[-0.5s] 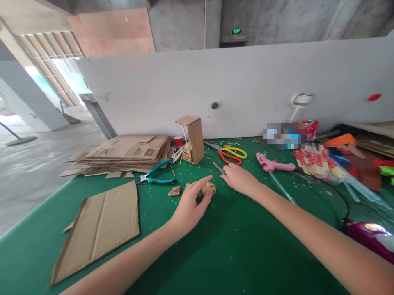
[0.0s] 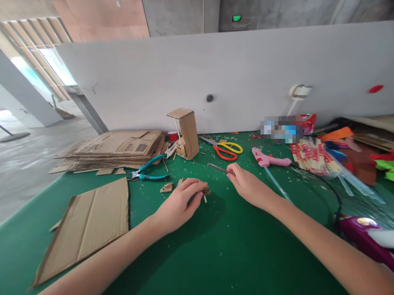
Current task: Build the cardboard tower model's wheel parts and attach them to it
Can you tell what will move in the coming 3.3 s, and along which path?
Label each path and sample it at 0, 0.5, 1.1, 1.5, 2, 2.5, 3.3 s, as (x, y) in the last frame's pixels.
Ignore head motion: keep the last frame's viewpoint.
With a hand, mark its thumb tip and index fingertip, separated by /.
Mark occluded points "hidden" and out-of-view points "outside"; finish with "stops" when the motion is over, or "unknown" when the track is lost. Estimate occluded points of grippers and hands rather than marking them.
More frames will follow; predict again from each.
slim metal utility knife: (222, 170) (227, 164) (227, 162) (228, 161) (223, 170) (227, 190) (237, 156)
cardboard wheel with wooden axle: (204, 191) (198, 210) (195, 185) (205, 195) (201, 180) stops
left hand: (201, 194)/(210, 187) (190, 216)/(203, 207) (191, 186)/(199, 181) (201, 200)/(211, 192) (197, 180)/(202, 172) (198, 183)/(207, 180) (197, 183)/(205, 179)
right hand: (229, 175)/(227, 176) (231, 171)/(226, 172) (230, 169)/(226, 172) (231, 171)/(227, 174) (230, 169)/(241, 180) (235, 187)/(225, 189) (240, 167)/(243, 168)

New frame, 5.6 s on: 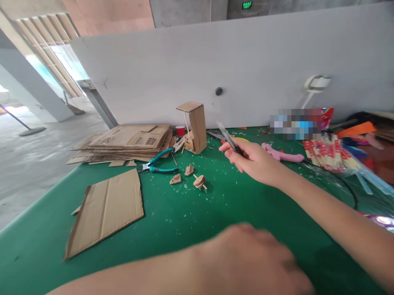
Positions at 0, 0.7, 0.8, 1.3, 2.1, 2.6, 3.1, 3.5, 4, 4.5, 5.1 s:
slim metal utility knife: (230, 140) (230, 189) (231, 187) (231, 183) (229, 185) (230, 184) (229, 189) stops
cardboard wheel with wooden axle: (200, 182) (218, 183) stops
left hand: outside/(287, 288) (211, 186)/(221, 178) (212, 185)/(223, 177) (213, 186)/(222, 170) (213, 186)/(223, 174) (214, 186)/(224, 179) stops
right hand: (226, 151)/(222, 152) (236, 188)/(237, 188) (235, 187)/(237, 187) (235, 185)/(238, 186) (234, 186)/(239, 189) (236, 186)/(244, 189) (234, 188)/(243, 192) (234, 188)/(240, 190) stops

